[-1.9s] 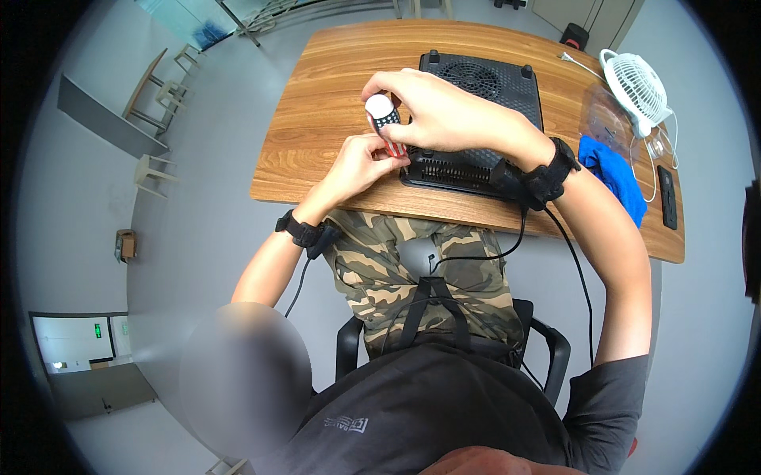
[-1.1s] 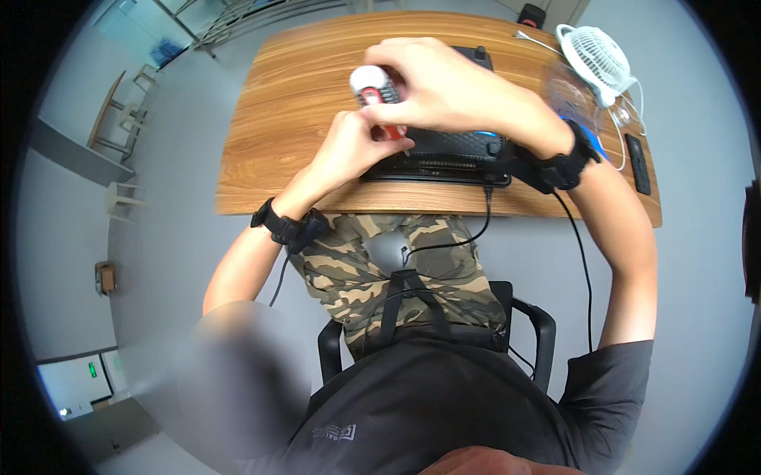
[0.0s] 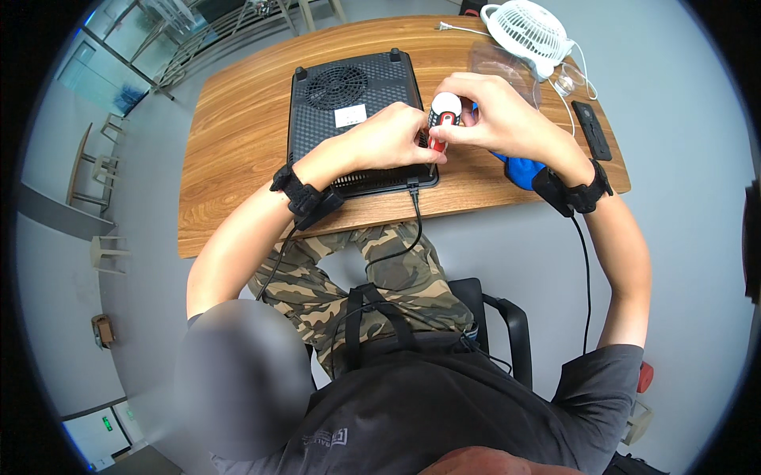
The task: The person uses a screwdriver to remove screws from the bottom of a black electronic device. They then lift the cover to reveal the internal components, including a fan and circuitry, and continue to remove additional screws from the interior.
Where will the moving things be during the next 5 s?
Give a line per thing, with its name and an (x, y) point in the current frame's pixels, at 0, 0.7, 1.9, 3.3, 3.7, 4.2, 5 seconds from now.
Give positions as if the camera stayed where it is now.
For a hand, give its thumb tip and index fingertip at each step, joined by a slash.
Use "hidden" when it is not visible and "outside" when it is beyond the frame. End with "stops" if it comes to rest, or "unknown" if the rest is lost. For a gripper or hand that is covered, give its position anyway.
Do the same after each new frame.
red and white flag-pattern screwdriver: (442, 128) (434, 129) (436, 124) (444, 119) (446, 121) (446, 118) (438, 109)
left hand: (438, 158)/(428, 147) (436, 167)/(432, 143) (446, 159)/(443, 137) (452, 155)/(443, 131) (449, 157)/(437, 139) (451, 154)/(436, 135) (457, 147)/(436, 126)
right hand: (439, 134)/(444, 108) (421, 142)/(435, 118) (435, 130)/(433, 121) (443, 128)/(448, 109) (443, 131)/(451, 104) (439, 131)/(447, 103) (428, 113)/(451, 94)

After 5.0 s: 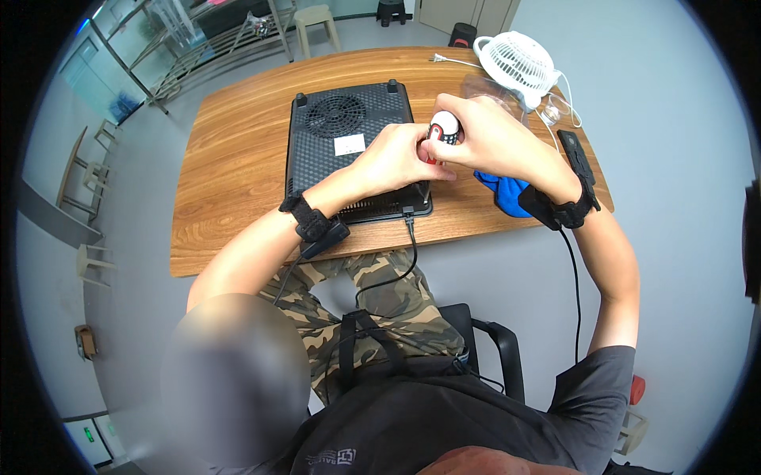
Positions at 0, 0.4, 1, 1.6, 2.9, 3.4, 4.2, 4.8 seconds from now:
red and white flag-pattern screwdriver: (435, 141) (435, 131) (385, 92) (266, 161) (272, 181) (264, 177) (264, 174) (267, 170)
left hand: (452, 178)/(432, 157) (430, 187)/(422, 160) (372, 164)/(371, 164) (262, 200)/(254, 198) (275, 211)/(281, 190) (280, 202)/(277, 192) (285, 196)/(275, 185) (281, 197)/(277, 179)
right hand: (428, 145)/(448, 128) (424, 123)/(442, 103) (372, 72)/(401, 66) (249, 159)/(271, 132) (249, 190)/(264, 159) (249, 192)/(261, 160) (253, 190)/(256, 158) (259, 181)/(258, 153)

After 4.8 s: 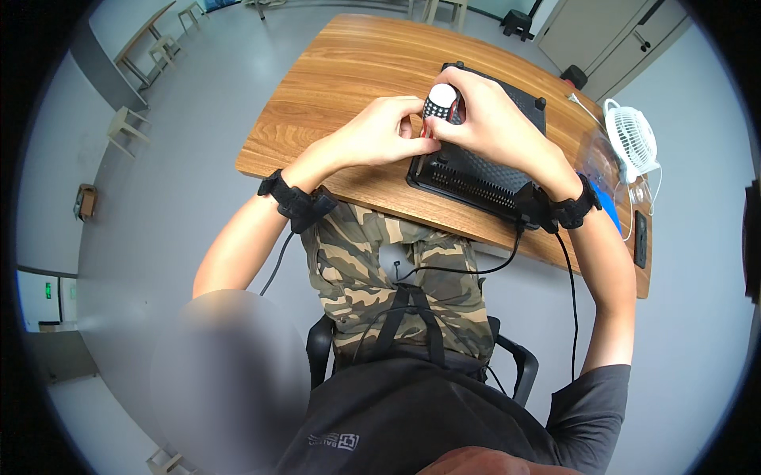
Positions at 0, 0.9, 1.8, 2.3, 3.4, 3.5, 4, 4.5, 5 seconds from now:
red and white flag-pattern screwdriver: (435, 115) (436, 115) (428, 117) (457, 99) (472, 107) (470, 106) (467, 108) stops
left hand: (430, 147)/(428, 128) (431, 143)/(420, 124) (423, 147)/(416, 121) (405, 173)/(406, 164) (408, 179)/(407, 175) (407, 179)/(407, 175) (408, 177)/(408, 175) (399, 181)/(406, 175) (400, 175)/(403, 170)
right hand: (434, 122)/(441, 96) (430, 118)/(435, 94) (425, 121)/(429, 96) (447, 94)/(461, 72) (463, 99)/(479, 78) (461, 100)/(477, 78) (458, 103)/(473, 79) (457, 104)/(472, 80) (452, 103)/(466, 80)

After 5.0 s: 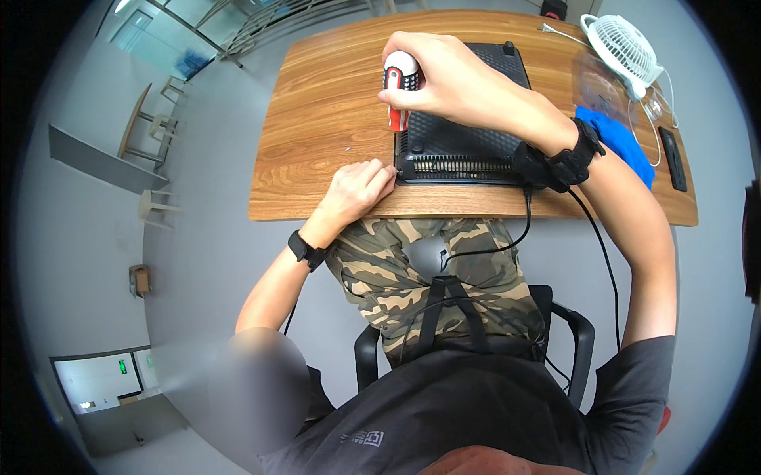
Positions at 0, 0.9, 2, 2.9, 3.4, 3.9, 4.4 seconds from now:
red and white flag-pattern screwdriver: (400, 97) (413, 80) (403, 2) (398, 7) stops
left hand: (390, 177)/(389, 173) (340, 147)/(337, 142) (414, 17)/(407, 15) (413, 24)/(401, 23) (419, 22)/(402, 22) (415, 28)/(406, 25) (417, 32)/(406, 27)
right hand: (385, 98)/(392, 67) (397, 78)/(409, 53) outside (385, 9)/outside (387, 8)/outside (389, 11)/(394, 1) (381, 5)/outside

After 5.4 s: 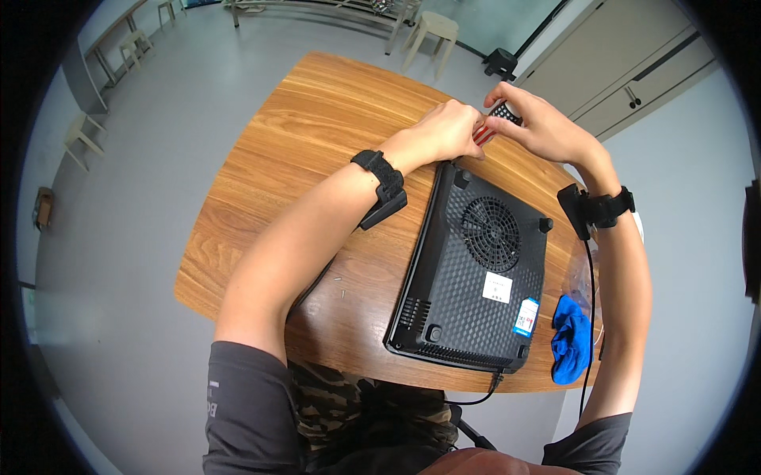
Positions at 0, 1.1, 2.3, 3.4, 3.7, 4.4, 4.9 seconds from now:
left hand: (478, 157)/(469, 134) (490, 144)/(482, 127) (485, 150)/(479, 139) (491, 146)/(482, 139) (491, 148)/(482, 125) (494, 154)/(478, 136) (494, 155)/(485, 136)
right hand: (489, 118)/(495, 110) (487, 106)/(505, 111) (490, 118)/(507, 113) (494, 124)/(495, 109) (494, 113)/(514, 115) (498, 130)/(500, 113) (501, 130)/(512, 118)

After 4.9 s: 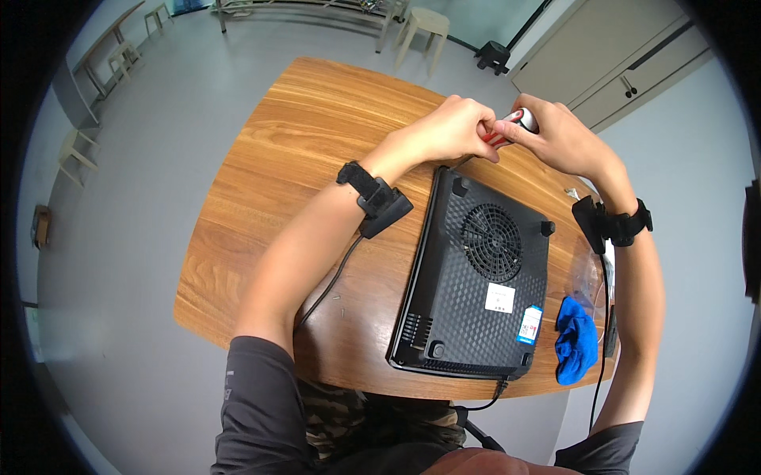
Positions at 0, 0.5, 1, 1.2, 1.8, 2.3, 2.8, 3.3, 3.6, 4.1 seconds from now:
red and white flag-pattern screwdriver: (503, 131) (494, 129) (500, 129) (503, 129) (495, 123) stops
left hand: (494, 160)/(484, 140) (495, 154)/(483, 135) (495, 155)/(486, 142) (497, 156)/(487, 138) (491, 151)/(480, 133) (491, 146)/(476, 130) (484, 148)/(477, 129) stops
right hand: (502, 134)/(512, 120) (492, 137)/(495, 113) (499, 126)/(503, 108) (499, 129)/(508, 116) (491, 122)/(507, 110) (485, 127)/(501, 108) (486, 119)/(506, 103) (483, 114)/(508, 110) (487, 114)/(508, 108) (484, 113)/(503, 105)

